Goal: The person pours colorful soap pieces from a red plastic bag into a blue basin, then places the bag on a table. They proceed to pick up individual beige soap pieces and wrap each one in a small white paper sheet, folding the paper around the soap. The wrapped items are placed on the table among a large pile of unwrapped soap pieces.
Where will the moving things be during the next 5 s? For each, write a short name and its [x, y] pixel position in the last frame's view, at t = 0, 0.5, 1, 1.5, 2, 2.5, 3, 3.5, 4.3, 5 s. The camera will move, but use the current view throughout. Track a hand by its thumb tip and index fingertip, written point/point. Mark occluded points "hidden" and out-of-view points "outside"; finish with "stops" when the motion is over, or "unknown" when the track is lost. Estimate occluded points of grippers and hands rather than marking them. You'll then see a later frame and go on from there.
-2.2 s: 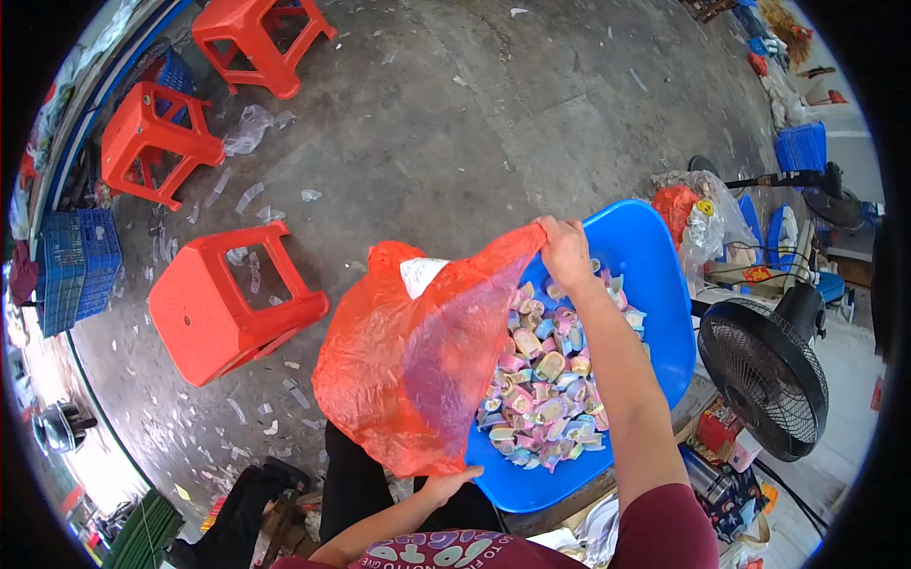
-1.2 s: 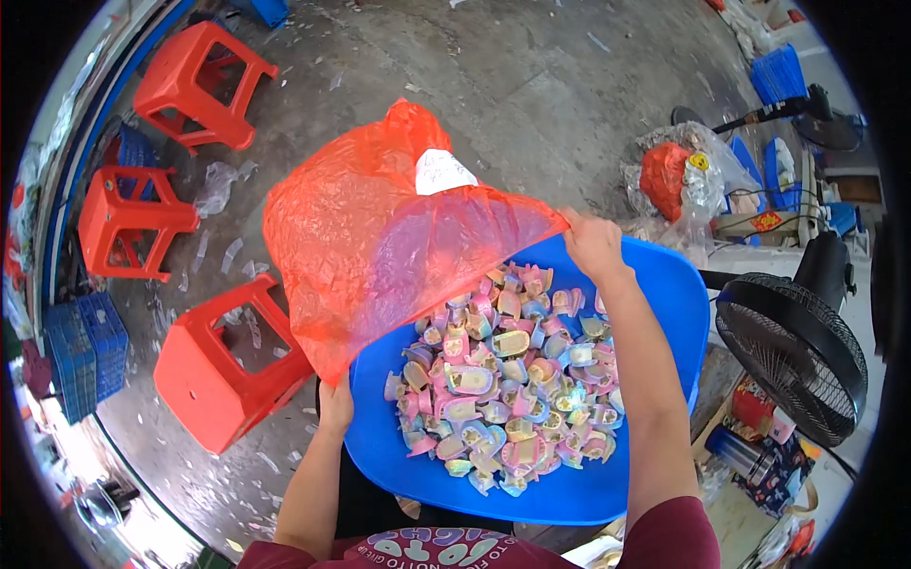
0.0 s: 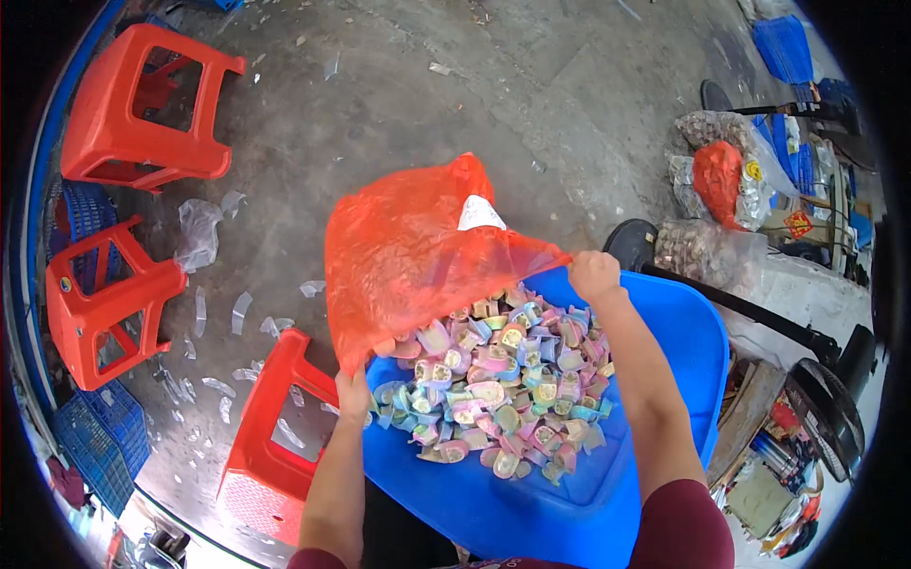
red plastic bag with white label: [420, 249] [420, 249] [418, 244] [414, 236] [406, 228] [398, 230] [400, 221] [400, 221] [411, 239] outside
blue plastic basin: [538, 413] [543, 409] [556, 398] [556, 393] [552, 392] [549, 405] [595, 383] [676, 409] [679, 419] [679, 419]
pile of colorful soap pieces: [498, 381] [485, 351] [478, 330] [461, 307] [439, 271] [415, 263] [470, 295] [543, 338] [448, 274] hidden
left hand: [364, 349]/[371, 346] [364, 364]/[372, 362] [359, 356]/[372, 353] [363, 356]/[372, 356] [357, 358]/[369, 369] [361, 372]/[364, 374] [443, 485]/[444, 475] [523, 546]/[521, 542] [373, 324]/[382, 323] unknown
right hand: [574, 262]/[576, 265] [571, 261]/[573, 264] [575, 242]/[578, 243] [570, 231]/[582, 233] [562, 222]/[570, 223] [553, 234]/[556, 236] [560, 234]/[562, 239] [598, 415]/[611, 417] [484, 293]/[482, 291] unknown

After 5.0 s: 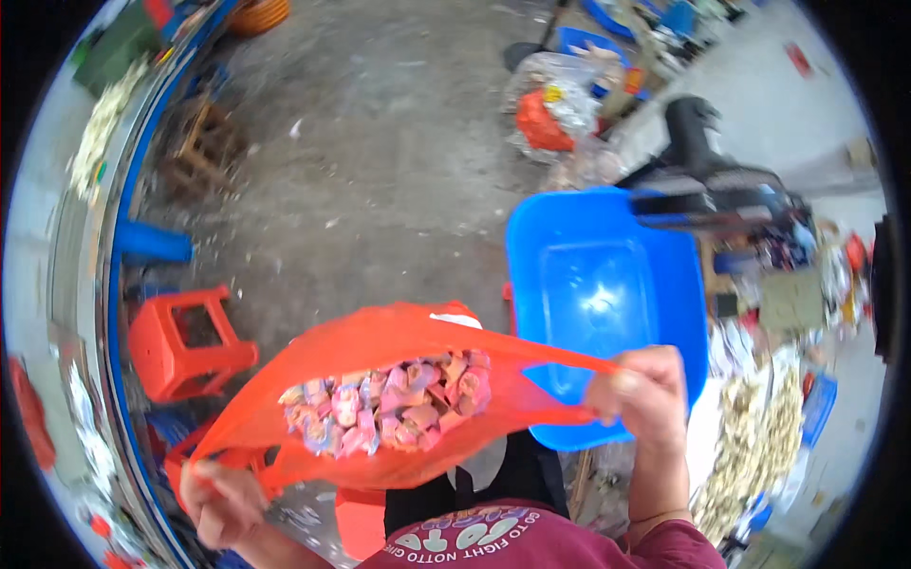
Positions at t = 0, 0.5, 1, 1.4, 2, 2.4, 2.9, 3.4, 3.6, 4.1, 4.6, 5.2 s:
red plastic bag with white label: [391, 395] [637, 374] [683, 324] [690, 342] [640, 320] [597, 322] [593, 321] [587, 318] [589, 321] [593, 321] [611, 321] [595, 319]
pile of colorful soap pieces: [387, 405] [787, 401] [790, 333] [819, 351] hidden hidden hidden hidden hidden hidden hidden hidden
left hand: [212, 508]/[201, 465] [690, 319]/[671, 298] [727, 314]/[719, 321] [767, 345]/[761, 334] [662, 342]/[689, 329] [634, 329]/[638, 330] [646, 309]/[636, 316] [631, 312]/[646, 308] [640, 318]/[652, 313] [641, 287]/[630, 300] [661, 278]/[649, 294] [626, 321]/[626, 323]
right hand: [615, 376]/[604, 408] [755, 458]/[742, 470] [768, 364]/[757, 362] [762, 386]/[754, 381] [712, 331]/[703, 334] [658, 293]/[653, 293] [660, 326]/[652, 334] [664, 303]/[622, 313] [652, 310]/[631, 305] [677, 323]/[667, 318] [683, 314]/[673, 321] [654, 312]/[652, 302]

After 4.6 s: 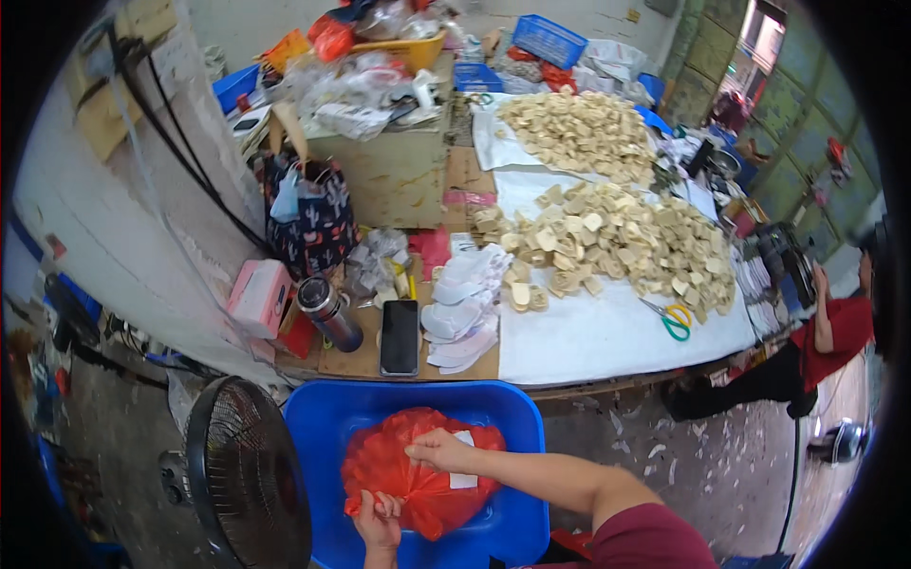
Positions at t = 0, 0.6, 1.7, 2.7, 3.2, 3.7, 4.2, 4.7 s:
red plastic bag with white label: [423, 472] [417, 475] [417, 476] [414, 479] [414, 483] outside outside [285, 548]
left hand: [365, 488]/[383, 510] [419, 483]/[422, 477] [408, 492]/[408, 482] [431, 521]/[426, 519] outside outside outside outside
right hand: [405, 450]/[414, 464] [403, 493]/[394, 478] [420, 485]/[422, 482] [431, 472]/[430, 466] [431, 490]/[430, 469] [440, 568]/[436, 553] outside [289, 552]/[288, 543]

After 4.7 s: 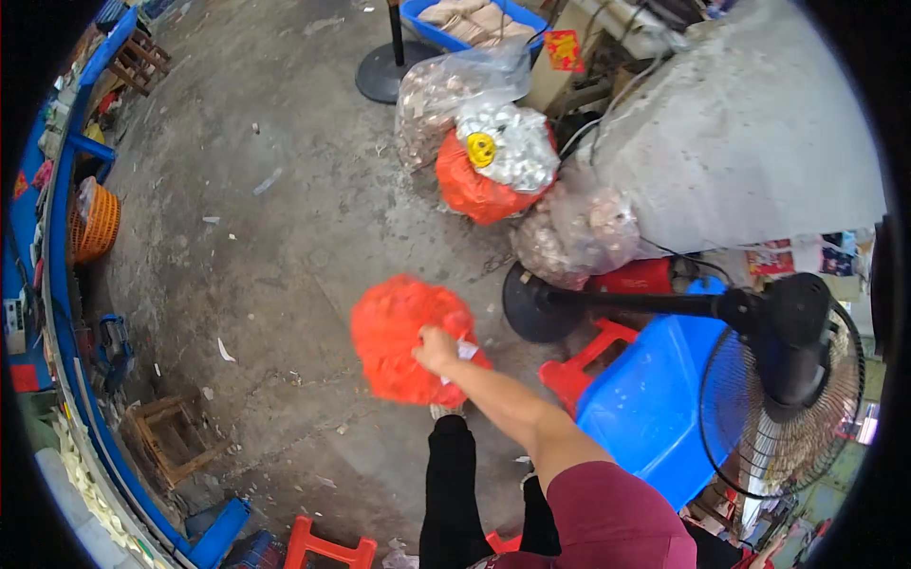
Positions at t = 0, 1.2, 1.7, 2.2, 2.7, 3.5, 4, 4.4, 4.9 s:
blue plastic basin: [662, 413] [662, 413] [678, 428] [668, 423] [645, 403] [657, 390] stops
red plastic stool: [564, 568] [564, 568] [564, 568] [564, 568] [564, 568] outside [569, 567] [572, 564] [622, 528]
left hand: [378, 549]/[381, 549] [572, 488]/[558, 482] [577, 467]/[572, 457] [574, 477]/[567, 458] [512, 423]/[505, 427] [557, 485]/[542, 489] [654, 462]/[641, 465] [684, 452]/[672, 455] [714, 451]/[704, 454]
right hand: [414, 351]/[423, 340] [607, 533]/[600, 532] [685, 521]/[703, 504] [651, 501]/[664, 487] [657, 507]/[662, 493] [582, 558]/[579, 555] [562, 565]/[560, 558] [553, 562]/[548, 558] [604, 534]/[596, 532]

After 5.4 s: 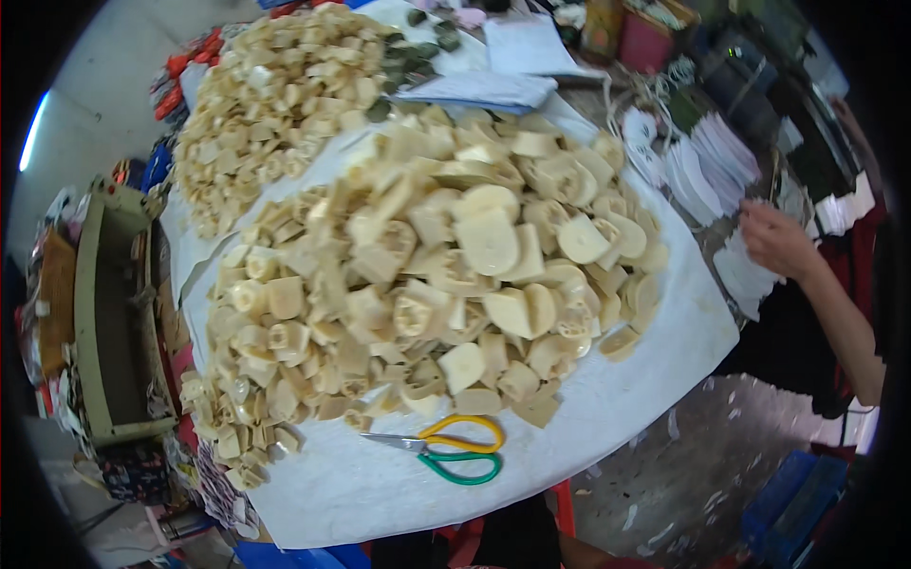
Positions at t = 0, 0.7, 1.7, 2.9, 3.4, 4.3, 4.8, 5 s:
red plastic stool: [558, 509] hidden [450, 511] hidden hidden hidden hidden hidden
left hand: [400, 502]/[411, 503] [380, 517]/[391, 516] outside outside outside [380, 568]/outside [353, 564]/outside [360, 554]/[369, 555]
right hand: [549, 542]/[549, 536] [559, 547]/[559, 545] outside outside outside outside outside/[413, 563] outside/[415, 554]

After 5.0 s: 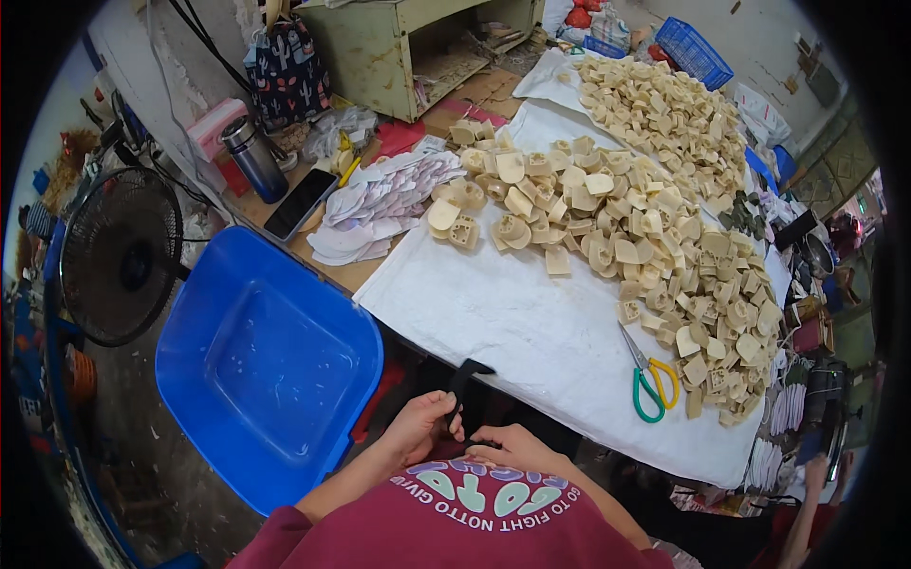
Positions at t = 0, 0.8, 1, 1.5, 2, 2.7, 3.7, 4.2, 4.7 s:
blue plastic basin: [268, 367] [270, 366] [269, 368] [271, 343] stops
scissors with green and yellow handles: [649, 380] [649, 380] [649, 380] [649, 380] [649, 380] [655, 380] [517, 269] [464, 277] [475, 223]
left hand: [452, 395]/[455, 405] [366, 428]/[369, 384] [363, 426]/[376, 385] [403, 389]/[411, 339] [506, 299]/[525, 276] [465, 340]/[488, 323] [535, 329]/[518, 254] [473, 325]/[444, 265] [483, 272]/[457, 211]
right hand: [475, 455]/[475, 444] [654, 399]/[673, 378] [682, 440]/[701, 424] [532, 531]/[532, 530] [518, 492]/[515, 493] [658, 412]/[665, 392] [579, 317]/[590, 287] [657, 193]/[660, 189] [599, 273]/[601, 264]

